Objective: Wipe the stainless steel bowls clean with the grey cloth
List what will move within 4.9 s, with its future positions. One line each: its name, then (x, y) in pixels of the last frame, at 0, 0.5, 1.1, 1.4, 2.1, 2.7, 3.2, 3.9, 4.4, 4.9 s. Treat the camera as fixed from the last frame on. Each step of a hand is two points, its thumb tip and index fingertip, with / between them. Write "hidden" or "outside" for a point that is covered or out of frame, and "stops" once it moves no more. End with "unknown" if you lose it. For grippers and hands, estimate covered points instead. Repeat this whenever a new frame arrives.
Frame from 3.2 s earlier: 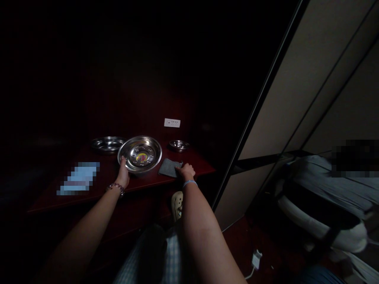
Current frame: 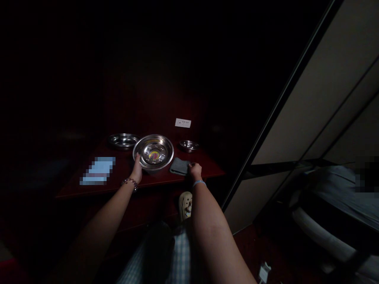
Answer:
grey cloth: (180, 166) (178, 165) (184, 166) (184, 166) (184, 166) (184, 166) (184, 166) (182, 163) (185, 155) (176, 150)
right hand: (190, 165)/(189, 164) (177, 164)/(181, 156) (171, 165)/(174, 157) (169, 166)/(173, 162) (172, 164)/(175, 158) (177, 159)/(179, 153) (165, 170)/(173, 159) (168, 173)/(171, 168) (185, 153)/(183, 153) (172, 149)/(170, 149)

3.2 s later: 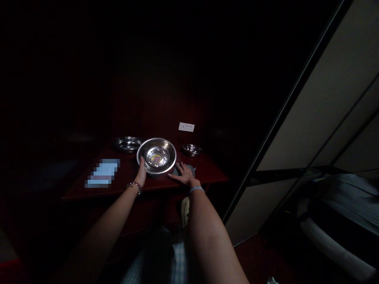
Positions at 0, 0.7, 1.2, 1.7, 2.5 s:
grey cloth: (187, 170) (185, 168) (188, 160) (179, 155) (179, 158)
right hand: (168, 174)/(176, 163) (171, 177)/(174, 172) (188, 158)/(186, 157) (176, 153)/(174, 153) (178, 155)/(178, 154)

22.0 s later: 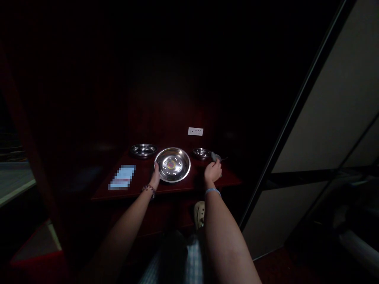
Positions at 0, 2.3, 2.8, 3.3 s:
large stainless steel bowl: (172, 165) (170, 168) (171, 171) (173, 174)
grey cloth: (216, 158) (204, 174) (196, 171) (185, 158)
right hand: (213, 164)/(212, 161) (188, 158)/(184, 163) (194, 173)/(193, 171) (184, 158)/(183, 160)

